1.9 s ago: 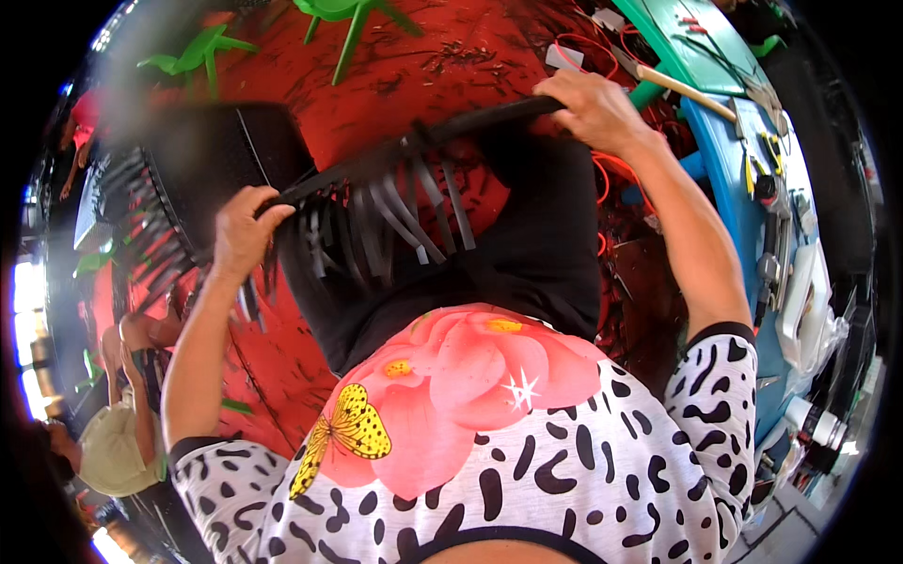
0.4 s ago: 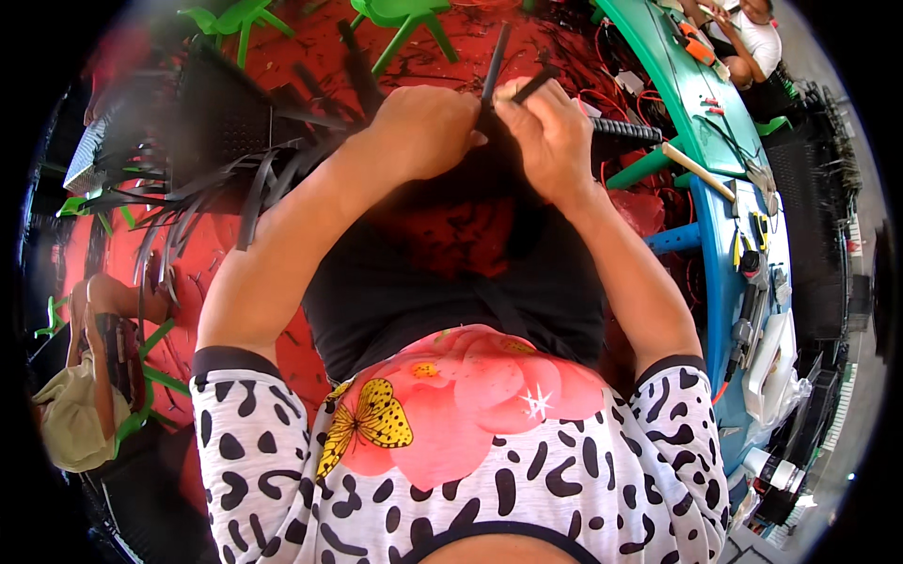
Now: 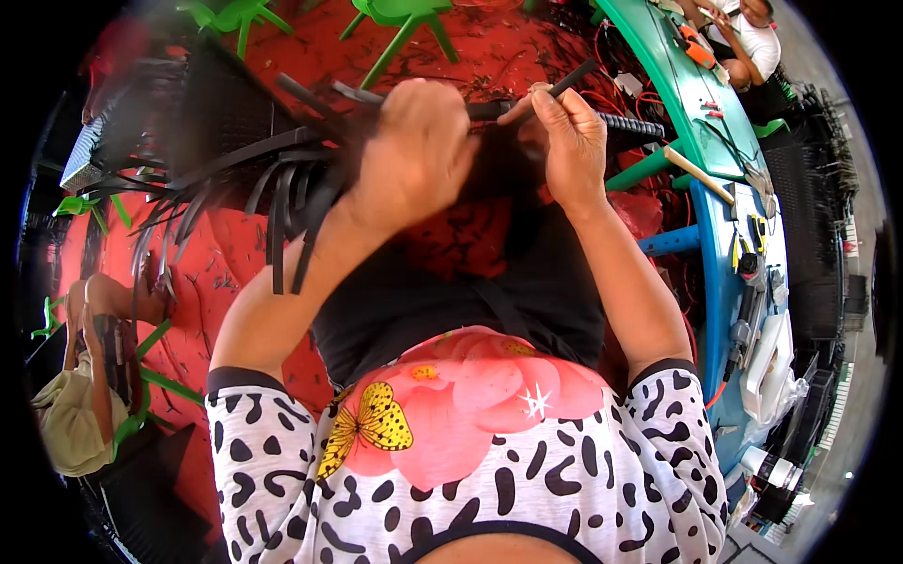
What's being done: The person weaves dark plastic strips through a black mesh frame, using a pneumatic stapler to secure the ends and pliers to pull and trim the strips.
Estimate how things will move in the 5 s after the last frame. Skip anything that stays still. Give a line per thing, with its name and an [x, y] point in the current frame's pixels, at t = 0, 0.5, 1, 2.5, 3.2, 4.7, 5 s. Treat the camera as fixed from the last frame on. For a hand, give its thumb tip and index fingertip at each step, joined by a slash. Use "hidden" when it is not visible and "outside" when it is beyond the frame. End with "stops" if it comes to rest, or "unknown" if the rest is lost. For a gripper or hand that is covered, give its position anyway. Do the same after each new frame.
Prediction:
black woven mesh frame: [388, 148] [324, 167] [344, 183] [383, 181] [398, 179] [432, 178] [426, 177]
dark plastic strip: [567, 80] [572, 104] hidden [520, 74] [490, 107] [456, 107] [459, 108]
left hand: [473, 143]/[467, 127] [517, 144]/[506, 119] [486, 157]/[480, 143] [506, 167]/[476, 151] [495, 160]/[470, 143] [460, 147]/[479, 124] [457, 149]/[472, 127]
right hand: [538, 88]/[521, 92] [540, 113]/[527, 118] [538, 107]/[521, 123] [523, 81]/[531, 111] [466, 56]/[482, 76] [475, 125]/[447, 110] [485, 120]/[462, 125]

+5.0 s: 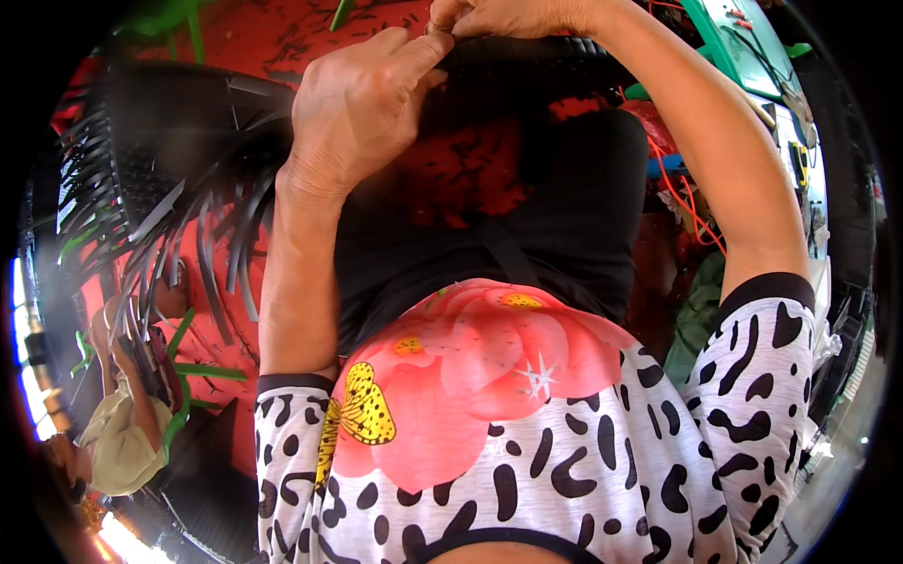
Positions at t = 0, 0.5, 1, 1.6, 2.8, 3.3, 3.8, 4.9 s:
black woven mesh frame: [395, 113] [391, 107] [384, 105] [389, 105] [386, 137] [388, 130] [395, 124] [448, 65]
dark plastic strip: [424, 21] [430, 22] [436, 29] hidden [526, 29] [452, 40] [446, 38] hidden
left hand: [430, 70]/[443, 41] [421, 80]/[441, 35] [422, 90]/[444, 38] [435, 86]/[451, 48] [452, 83]/[439, 60] [450, 77]/[434, 50] [447, 75]/[428, 46] [429, 13]/outside
right hand: [463, 30]/[436, 41] [440, 10]/[420, 21] [432, 40]/[414, 39] [456, 54]/[436, 66] [510, 26]/[523, 37] [431, 8]/outside [420, 19]/[431, 13] [584, 25]/outside

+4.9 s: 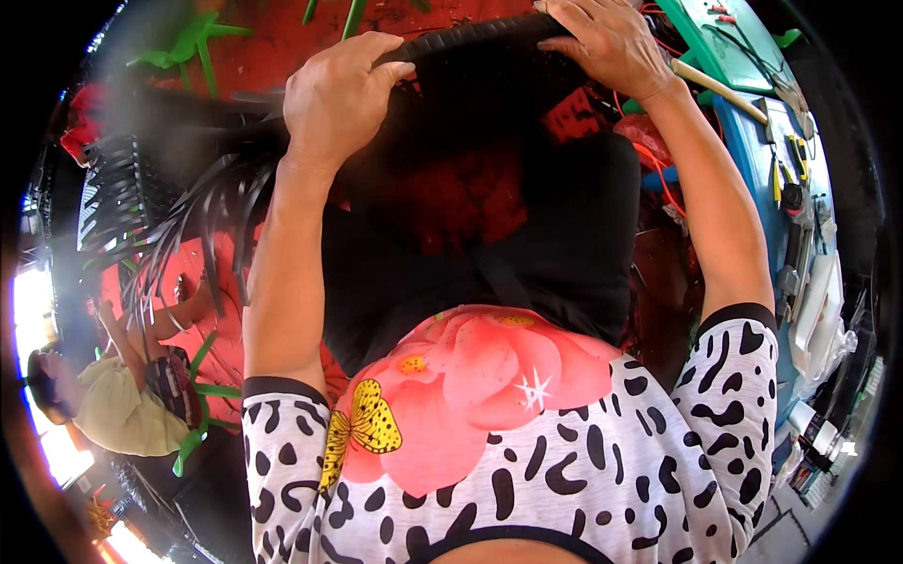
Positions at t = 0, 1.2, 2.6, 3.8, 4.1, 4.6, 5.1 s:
black woven mesh frame: [423, 106] [474, 75] [416, 132] [333, 167] [342, 165] [352, 160] [418, 142]
gray pneumatic stapler: [792, 233] [792, 233] [804, 215] [247, 262] [234, 277] [199, 298] [672, 222]
left hand: [400, 59]/[393, 36] [390, 53]/[387, 37] [435, 83]/[422, 64] [454, 77]/[451, 54] stops
right hand: [549, 49]/[547, 8] [640, 61]/[656, 44] [787, 226]/[793, 218] [586, 187]/[592, 177] [588, 176]/[599, 177] [582, 168]/[592, 166] [762, 147]/[758, 150]

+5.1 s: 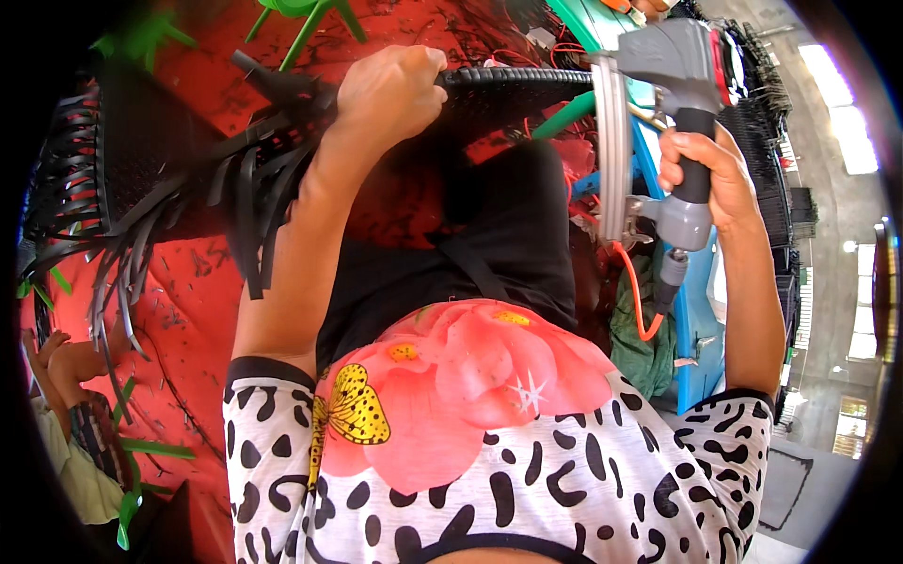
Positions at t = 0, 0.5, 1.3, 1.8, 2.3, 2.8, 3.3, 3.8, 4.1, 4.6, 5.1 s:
black woven mesh frame: [395, 141] [437, 119] [405, 109] [408, 108] [381, 100] [365, 99] [290, 113] [253, 138] [273, 147] [360, 111] [360, 111]
gray pneumatic stapler: [670, 134] [714, 206] [724, 208] [724, 209] [703, 206] stops
yellow-handled cutting pliers: [677, 165] [677, 165] [677, 165] [677, 165] [677, 165] [693, 168] [483, 37] [403, 58] [427, 49] [492, 72] [481, 72]
dark plastic strip: hidden hidden hidden hidden hidden [382, 44] [420, 37] [423, 42] [424, 46] [427, 52] [427, 53]
left hand: [437, 88]/[436, 65] [405, 71]/[395, 58] [341, 64]/[339, 37] [339, 62]/[337, 33] [338, 62]/[333, 30] [391, 65]/[370, 22] [418, 62]/[418, 4] [425, 42]/[429, 23] [429, 61]/[436, 27] [421, 40]/[418, 44] [418, 46]/[418, 43]
right hand: [679, 133]/[675, 137] [678, 209]/[695, 202] [681, 227]/[702, 218] [680, 221]/[703, 213] [685, 166]/[693, 156] [691, 176]/[694, 173] [532, 74]/[530, 48] [417, 101]/[440, 3] [458, 82]/outside [520, 100]/[520, 47] [518, 96]/[503, 53]

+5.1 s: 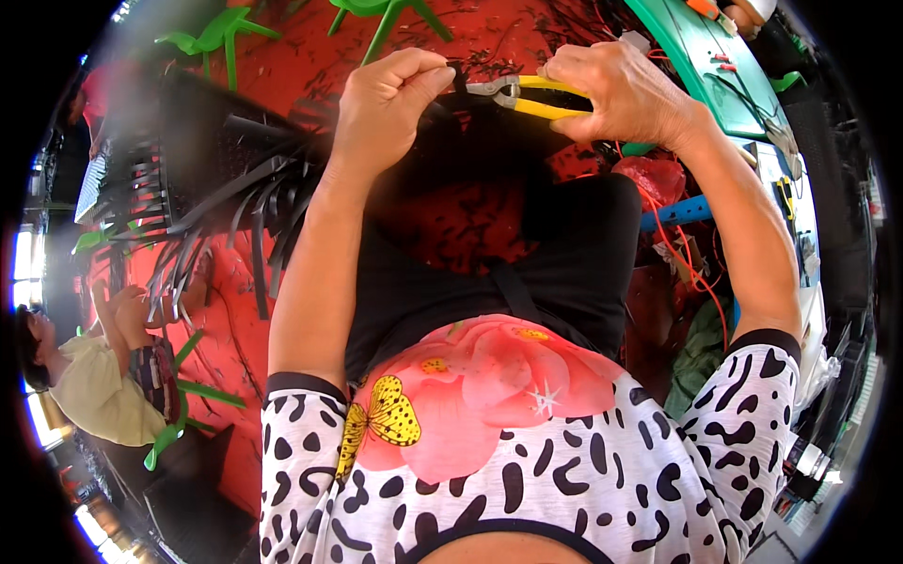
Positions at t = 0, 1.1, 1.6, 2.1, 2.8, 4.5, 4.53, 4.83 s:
black woven mesh frame: [402, 141] [401, 137] [396, 150] [392, 166] [402, 156] [424, 144] [423, 144] [415, 151]
dark plastic strip: hidden hidden [542, 106] [516, 51] [459, 72] [455, 92] [454, 93] [461, 99]
left hand: [444, 72]/[448, 66] [383, 46]/[413, 19] [408, 46]/[406, 31] [458, 116]/[447, 107] [457, 118]/[451, 96] [444, 136]/[471, 98] [444, 135]/[470, 98] [442, 129]/[461, 96]
right hand: [567, 121]/[548, 71] [445, 114]/[442, 78] [489, 115]/[495, 102] [498, 66]/[498, 98] [435, 49]/[463, 55] [463, 104]/[446, 105] [466, 106]/[448, 106] [470, 105]/[454, 108]

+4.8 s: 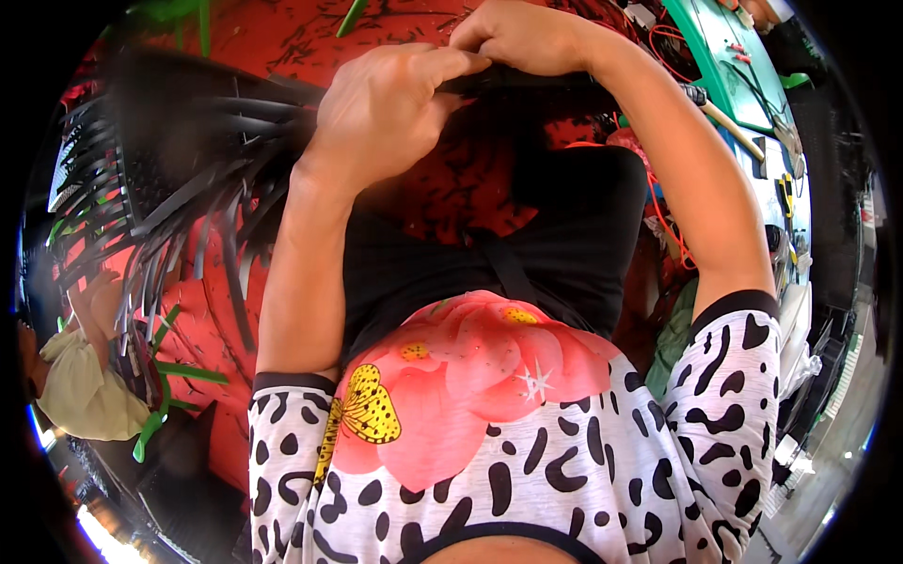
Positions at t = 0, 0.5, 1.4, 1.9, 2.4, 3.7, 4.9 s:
black woven mesh frame: [409, 120] [397, 131] [423, 109] [515, 101] [476, 100] [416, 121] [320, 147]
gray pneumatic stapler: [772, 268] [772, 268] [772, 268] [772, 268] [772, 268] [774, 228] [659, 162]
dark plastic strip: [466, 60] [485, 78] hidden hidden hidden hidden hidden
left hand: [440, 94]/[467, 57] [437, 92]/[463, 54] [464, 77]/[456, 48] [408, 78]/[416, 54] [354, 87]/[366, 62] [443, 70]/[450, 40] [468, 71]/[486, 43]
right hand: [473, 67]/[453, 69] [500, 82]/[515, 85] [445, 45]/[453, 45] [737, 122]/[750, 112] [782, 274]/[783, 269] [759, 255]/[761, 219] [623, 259]/[631, 257]

